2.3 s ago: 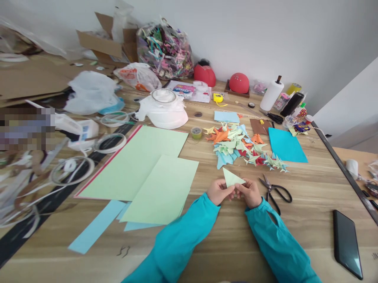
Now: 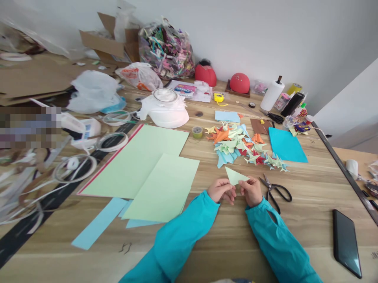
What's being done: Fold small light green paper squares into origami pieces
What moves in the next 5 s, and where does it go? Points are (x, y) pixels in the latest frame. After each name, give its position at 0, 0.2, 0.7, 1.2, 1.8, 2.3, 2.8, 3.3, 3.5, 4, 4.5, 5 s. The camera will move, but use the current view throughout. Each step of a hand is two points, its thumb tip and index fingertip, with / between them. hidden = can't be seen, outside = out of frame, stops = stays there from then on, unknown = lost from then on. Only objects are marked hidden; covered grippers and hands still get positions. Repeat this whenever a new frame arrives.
right hand: (238, 181)/(243, 186) (240, 180)/(244, 184) (239, 181)/(242, 184) (237, 182)/(240, 186) (233, 187)/(232, 189) (232, 187)/(233, 190) (232, 189)/(233, 190) (231, 186)/(236, 191) (232, 186)/(237, 191) (238, 182)/(241, 186) stops

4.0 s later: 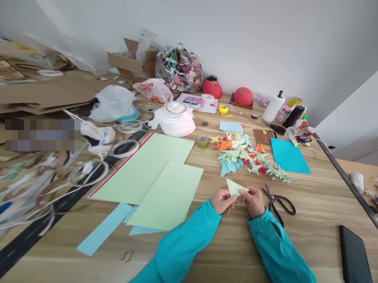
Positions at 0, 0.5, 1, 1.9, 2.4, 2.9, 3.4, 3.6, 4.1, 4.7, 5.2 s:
small light green folded paper: (235, 188) (233, 189) (235, 189) (234, 191) (234, 191) (232, 190) (240, 185) (238, 187) (239, 196) (239, 196) (240, 199)
left hand: (240, 196)/(235, 203) (242, 194)/(240, 203) (243, 195)/(241, 205) (241, 199)/(239, 205) (240, 200)/(238, 205) (240, 199)/(237, 205) (237, 190)/(235, 195) (233, 188)/(231, 194) (239, 197)/(234, 202) (238, 193)/(237, 197) (238, 194)/(236, 198)
right hand: (240, 191)/(243, 196) (239, 194)/(240, 197) (240, 193)/(242, 198) (246, 188)/(248, 191) (247, 187)/(248, 191) (244, 188)/(243, 188) (234, 198)/(236, 202) (243, 189)/(241, 186) (238, 195)/(239, 193) (237, 194)/(236, 191) (239, 193)/(240, 194)

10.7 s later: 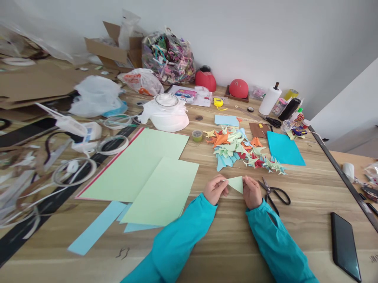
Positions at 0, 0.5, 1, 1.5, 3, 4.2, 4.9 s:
small light green folded paper: (236, 184) (232, 179) (229, 180) (233, 181) (225, 188) (229, 176) (230, 179)
left hand: (230, 181)/(228, 185) (225, 175)/(223, 175) (234, 185)/(230, 184) (236, 189)/(231, 186) (222, 175)/(224, 182) (230, 179)/(224, 181) (235, 184)/(229, 184)
right hand: (245, 177)/(241, 180) (239, 184)/(238, 182) (237, 186)/(238, 182) (236, 184)/(239, 183) (233, 187)/(232, 188) (238, 185)/(235, 184) (233, 185)/(231, 183)

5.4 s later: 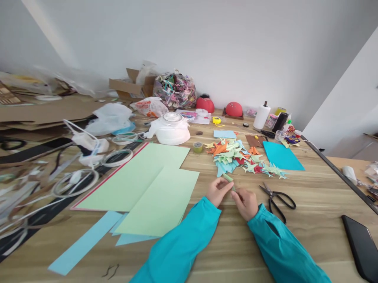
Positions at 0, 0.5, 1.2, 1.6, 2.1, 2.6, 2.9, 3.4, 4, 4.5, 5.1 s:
small light green folded paper: (229, 180) (233, 183) (232, 187) (232, 187) (234, 187) (237, 188) (240, 192) (238, 194) (235, 193) (234, 189) (233, 193)
left hand: (234, 184)/(230, 186) (235, 186)/(231, 185) (236, 186)/(230, 187) (235, 186)/(230, 186) (236, 187)/(232, 186) (239, 193)/(236, 182) (233, 187)/(238, 186) (235, 184)/(240, 186) (236, 188)/(236, 185) (235, 185)/(236, 180) (234, 184)/(235, 184)
right hand: (233, 193)/(233, 199) (238, 185)/(235, 195) (233, 191)/(233, 196) (235, 190)/(234, 196) (235, 188)/(235, 192) (238, 191)/(237, 185) (238, 191)/(239, 186) (239, 192)/(240, 194) (237, 196)/(238, 187) (239, 188)/(238, 185) (237, 189)/(237, 191)

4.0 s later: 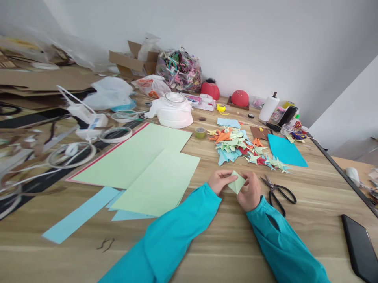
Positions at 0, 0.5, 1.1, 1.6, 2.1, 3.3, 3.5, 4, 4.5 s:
right hand: (238, 185)/(240, 176) (241, 177)/(240, 174) (239, 178)/(238, 180) (238, 178)/(238, 180) (240, 177)/(239, 178) (238, 178)/(239, 177) (238, 178)/(238, 178) (241, 175)/(238, 178) (242, 174)/(239, 175)

